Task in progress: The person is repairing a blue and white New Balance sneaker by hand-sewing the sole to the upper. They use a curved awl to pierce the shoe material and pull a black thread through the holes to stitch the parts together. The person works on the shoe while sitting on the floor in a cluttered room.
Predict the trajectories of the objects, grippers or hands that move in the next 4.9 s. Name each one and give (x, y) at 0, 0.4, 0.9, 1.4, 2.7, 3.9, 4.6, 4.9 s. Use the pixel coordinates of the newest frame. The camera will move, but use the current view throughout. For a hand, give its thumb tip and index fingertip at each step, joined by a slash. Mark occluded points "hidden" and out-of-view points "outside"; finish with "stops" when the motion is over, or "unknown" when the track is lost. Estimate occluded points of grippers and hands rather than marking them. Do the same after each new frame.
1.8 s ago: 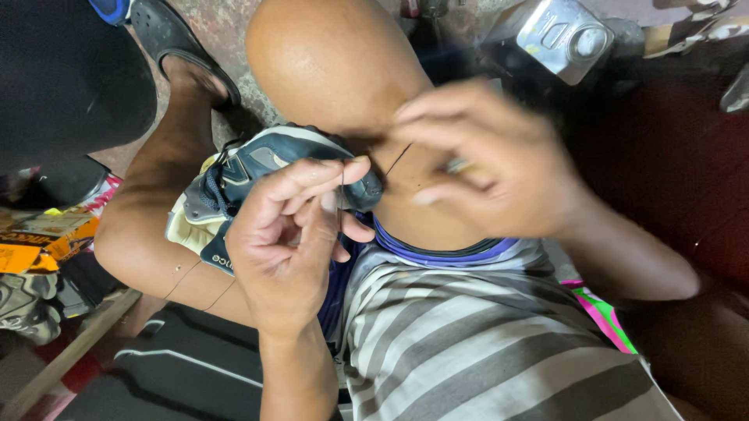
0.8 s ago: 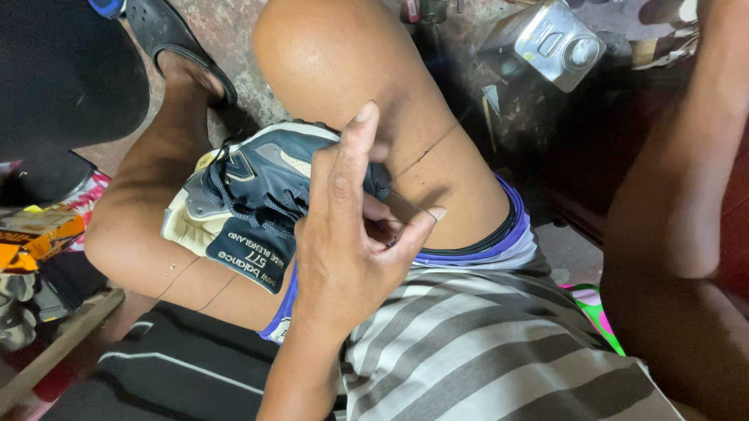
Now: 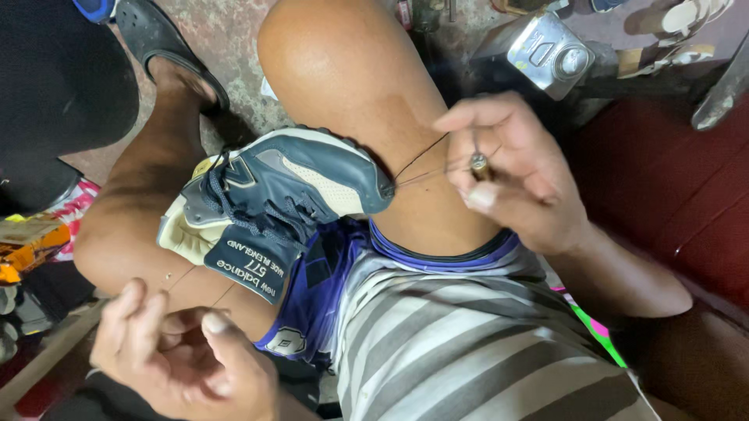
blue and white New Balance sneaker: (275, 193) (264, 201) (246, 216) (289, 177) (286, 181) (290, 180) (282, 190) (285, 200)
wooden-handled sewing awl: (480, 165) (424, 193) (435, 187) (451, 178) hidden (517, 112) (468, 167) (446, 192)
black thread: (421, 164) (411, 183) (428, 178) (442, 169) (421, 115) (442, 133) (403, 150) (415, 153)
left hand: (241, 290)/(186, 275) (180, 308)/(192, 352) (72, 328)/(75, 319) (294, 230)/(280, 225) (297, 206)/(282, 173) (261, 169)/(275, 147) (245, 183)/(277, 162) (244, 178)/(282, 157)
right hand: (457, 198)/(441, 128) (371, 215)/(372, 157) (384, 206)/(391, 150) (393, 202)/(404, 143) (387, 193)/(408, 200) (504, 44)/(483, 67) (451, 120)/(431, 105) (411, 197)/(391, 177)

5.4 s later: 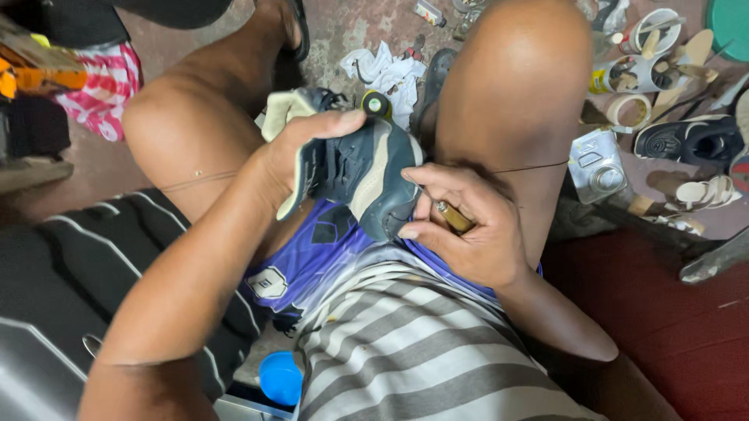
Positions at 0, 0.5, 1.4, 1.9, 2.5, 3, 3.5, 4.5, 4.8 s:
blue and white New Balance sneaker: (351, 164) (344, 173) (351, 158) (348, 150) (340, 128) (355, 116) (339, 114) stops
wooden-handled sewing awl: (451, 214) (432, 215) (456, 241) (457, 232) (463, 206) (491, 176) (503, 172) (486, 169) (493, 170)
left hand: (350, 114)/(379, 140) (366, 122)/(392, 155) (351, 118)/(377, 128) (349, 116)/(383, 129) (350, 141)/(384, 123) (360, 135)/(385, 99) (369, 167)/(387, 120) (380, 176)/(396, 141) (385, 167)/(398, 132)
right hand: (405, 230)/(413, 175) (391, 230)/(400, 179) (429, 224)/(414, 203) (439, 214)/(423, 194) (457, 198)/(438, 171) (487, 179)/(476, 148) (501, 174)/(488, 145) (476, 157)/(478, 156) (470, 158)/(485, 158)

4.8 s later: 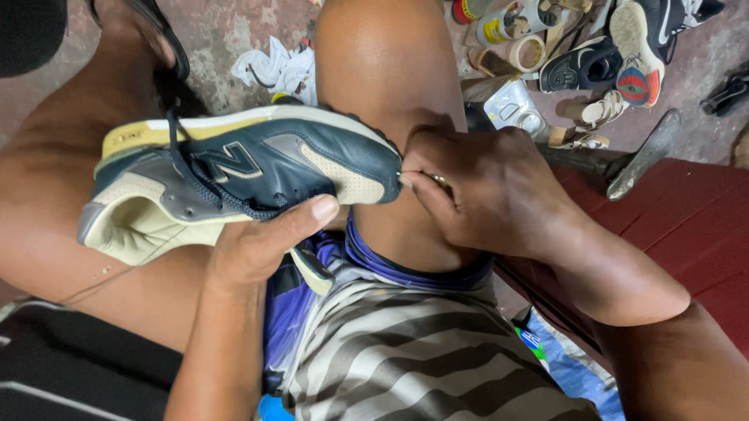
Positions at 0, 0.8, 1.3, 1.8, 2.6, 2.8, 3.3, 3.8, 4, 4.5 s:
blue and white New Balance sneaker: (246, 170) (270, 167) (276, 182) (271, 176) (258, 169) (252, 174) (249, 175) (245, 179) (239, 180) (239, 176)
wooden-handled sewing awl: (435, 182) (483, 206) (483, 206) (483, 206) (483, 206) (496, 176) (465, 177) (442, 175) (435, 179) (443, 177)
black thread: (465, 153) (465, 153) (465, 153) (473, 153) (441, 151) (442, 151) (443, 150) (424, 161) (414, 163) (434, 151)
left hand: (323, 210)/(323, 165) (251, 193)/(261, 204) (55, 375)/(53, 371) (274, 230)/(265, 220) (284, 217)/(284, 198) (284, 223)/(283, 199) (282, 219)/(286, 201) (274, 216)/(281, 198) (268, 213)/(276, 195) (264, 213)/(272, 194)
right hand: (408, 175)/(423, 171) (295, 307)/(264, 232) (360, 246)/(343, 223) (361, 248)/(341, 220) (458, 250)/(460, 190) (485, 191)/(472, 157) (472, 183)/(455, 169) (466, 186)/(442, 169) (456, 188)/(433, 170) (458, 198)/(455, 176)

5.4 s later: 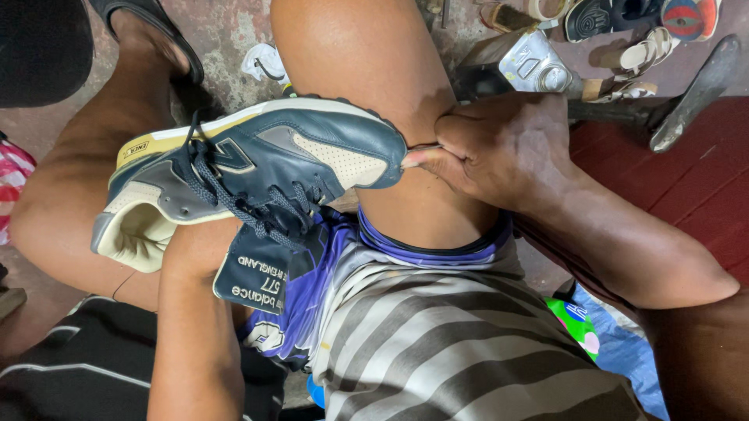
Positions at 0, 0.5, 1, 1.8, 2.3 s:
blue and white New Balance sneaker: (248, 170) (248, 163) (255, 170) (269, 176) (268, 172)
wooden-handled sewing awl: (431, 147) (441, 147) (424, 164) (437, 163) (450, 161)
black thread: (414, 147) (421, 149) (413, 164) (423, 164) (429, 164)
left hand: (265, 214)/(272, 191) (263, 217)/(264, 194) (390, 207)/(377, 167) (415, 185)/(414, 134) (416, 183)/(414, 133)
right hand: (408, 167)/(468, 155) (420, 164)/(461, 142) (410, 181)/(427, 149) (434, 175)/(444, 160) (460, 170)/(450, 166)

